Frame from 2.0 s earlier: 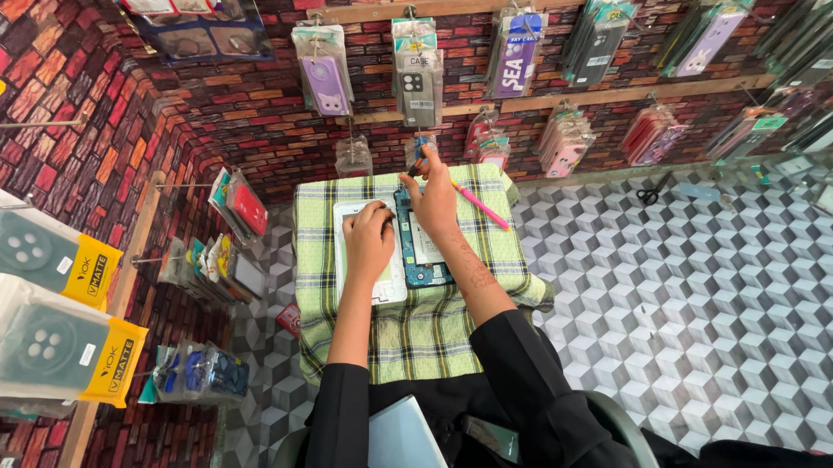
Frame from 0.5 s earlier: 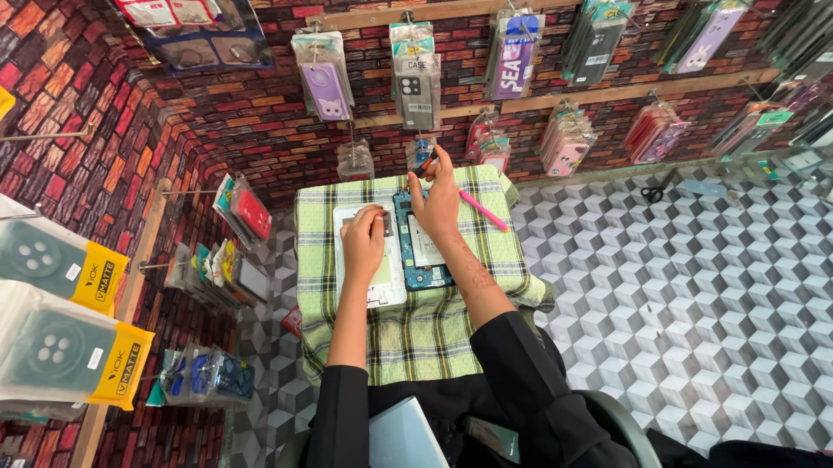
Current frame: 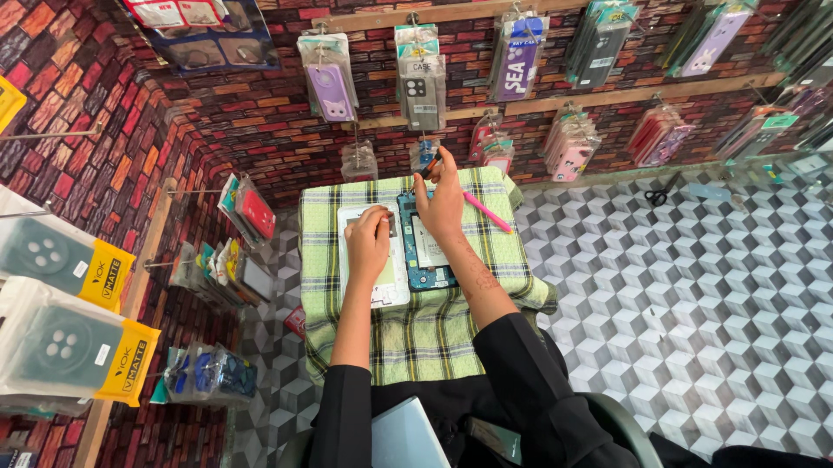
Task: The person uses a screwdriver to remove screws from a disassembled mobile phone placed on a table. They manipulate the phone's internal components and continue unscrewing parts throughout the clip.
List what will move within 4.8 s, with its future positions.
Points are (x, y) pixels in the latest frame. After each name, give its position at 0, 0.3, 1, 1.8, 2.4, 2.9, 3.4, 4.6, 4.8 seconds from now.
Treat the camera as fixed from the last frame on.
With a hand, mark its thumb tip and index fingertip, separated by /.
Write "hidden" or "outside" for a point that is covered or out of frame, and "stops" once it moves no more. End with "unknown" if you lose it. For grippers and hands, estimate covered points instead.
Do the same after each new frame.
black and orange precision screwdriver: (429, 166) (429, 167) (427, 168) (425, 171) (424, 171) (422, 170) (415, 176) stops
left hand: (385, 217)/(390, 216) (385, 218)/(390, 216) (384, 219)/(389, 216) (385, 218)/(389, 216) (395, 223)/(397, 214) (406, 227)/(404, 205) (405, 226)/(405, 213) (406, 220)/(404, 214) (408, 220)/(403, 208)
right hand: (416, 176)/(444, 147) (415, 175)/(444, 148) (414, 176)/(442, 149) (418, 179)/(442, 150) (419, 179)/(441, 149) (419, 179)/(439, 148) (414, 187)/(425, 165) (413, 189)/(421, 160) (410, 186)/(418, 160)

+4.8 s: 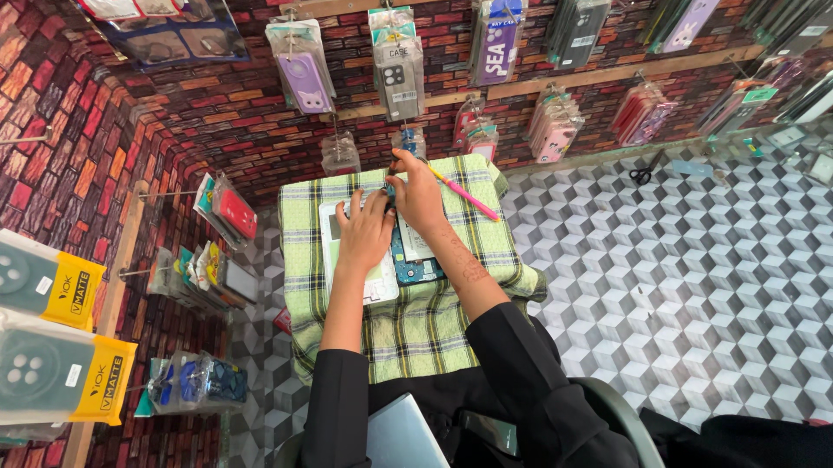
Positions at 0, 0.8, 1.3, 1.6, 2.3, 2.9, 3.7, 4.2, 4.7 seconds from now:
black and orange precision screwdriver: (392, 173) (394, 169) (400, 167) (407, 164) (396, 170) (416, 168) (418, 173) (410, 185) (388, 218)
left hand: (390, 213)/(385, 201) (389, 210)/(390, 194) (389, 211)/(392, 196) (388, 210)/(389, 194) (385, 208)/(388, 196) (382, 207)/(388, 189) (375, 205)/(381, 183) (369, 202)/(374, 179) (363, 200)/(364, 178)
right hand: (390, 178)/(396, 150) (393, 178)/(402, 147) (398, 176)/(413, 144) (400, 169)/(422, 140) (389, 176)/(406, 147) (409, 163)/(442, 141) (417, 163)/(446, 144) (407, 177)/(427, 153) (382, 207)/(396, 189)

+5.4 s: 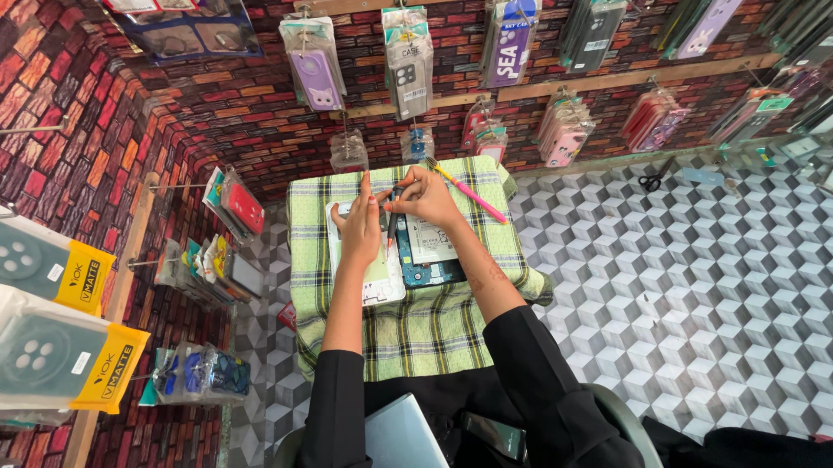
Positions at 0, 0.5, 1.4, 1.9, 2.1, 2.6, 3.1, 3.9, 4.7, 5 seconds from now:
black and orange precision screwdriver: (393, 217) (392, 219) (427, 177) stops
right hand: (389, 208)/(405, 190) (386, 210)/(406, 193) (432, 163)/(452, 159) (443, 158)/(463, 158) stops

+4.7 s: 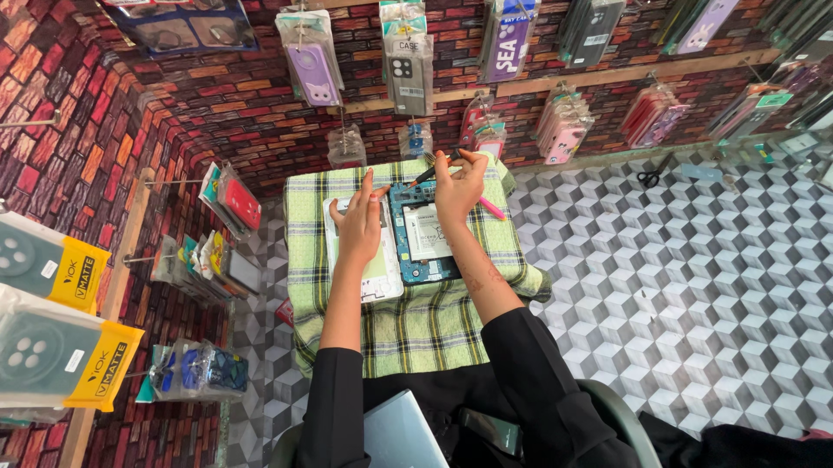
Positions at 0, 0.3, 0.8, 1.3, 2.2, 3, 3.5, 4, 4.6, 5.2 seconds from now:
black and orange precision screwdriver: (429, 173) (430, 174) (429, 171) (429, 169) (428, 169) (396, 184) (406, 169) stops
left hand: (371, 194)/(371, 170) (371, 195)/(371, 171) (371, 194)/(372, 171) (371, 195)/(371, 171) (375, 196)/(385, 175) (394, 209)/(393, 188) stops
right hand: (439, 153)/(460, 153) (439, 153)/(459, 154) (440, 151)/(462, 153) (442, 151)/(465, 154) (439, 151)/(463, 153) (393, 182)/(389, 164) (399, 171)/(416, 146) (396, 176)/(416, 146) (404, 169)/(415, 139) (396, 178)/(416, 147)

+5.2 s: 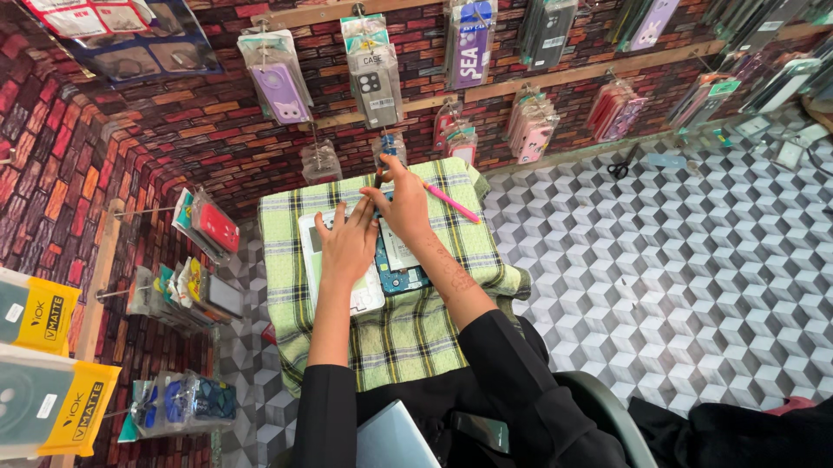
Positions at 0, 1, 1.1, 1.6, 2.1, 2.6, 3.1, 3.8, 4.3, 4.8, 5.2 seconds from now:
black and orange precision screwdriver: (377, 183) (376, 180) (376, 179) (375, 182) (375, 182) (376, 181) (384, 172) (394, 174) (402, 171) (435, 233) (444, 270)
left hand: (373, 221)/(370, 199) (373, 221)/(373, 199) (373, 220)/(373, 202) (371, 220)/(371, 204) (370, 220)/(371, 203) (364, 216)/(369, 204) (364, 214)/(369, 205) (369, 219)/(371, 204) (354, 227)/(359, 204) stops
right hand: (369, 191)/(386, 159) (366, 190)/(384, 151) (371, 188)/(384, 152) (378, 187)/(379, 158) (379, 187)/(376, 158) (369, 187)/(379, 162) (382, 182)/(396, 155) (383, 175)/(411, 151) (395, 170)/(430, 149) (433, 222)/(432, 200) (428, 288)/(437, 252)

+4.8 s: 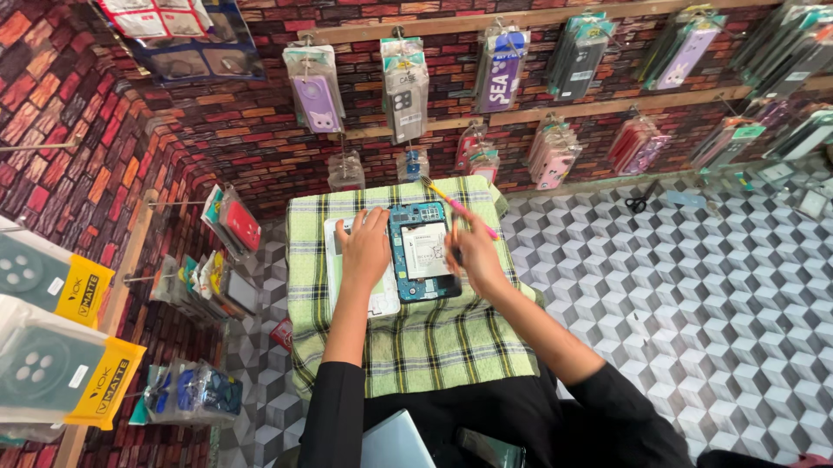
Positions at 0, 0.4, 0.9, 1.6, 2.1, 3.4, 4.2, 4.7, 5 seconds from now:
black and orange precision screwdriver: (456, 244) (462, 281) (464, 271) (481, 256) (498, 263) (451, 262) (446, 270) stops
left hand: (379, 232)/(387, 211) (378, 230)/(386, 210) (372, 219)/(379, 196) (387, 236)/(378, 216) (397, 242)/(380, 217) stops
right hand: (455, 234)/(455, 213) (445, 297)/(456, 263) (445, 293)/(463, 255) (476, 267)/(474, 245) (495, 258)/(514, 243) (452, 277)/(459, 240) (438, 283)/(442, 258) (445, 283)/(460, 259) (449, 278)/(455, 250)

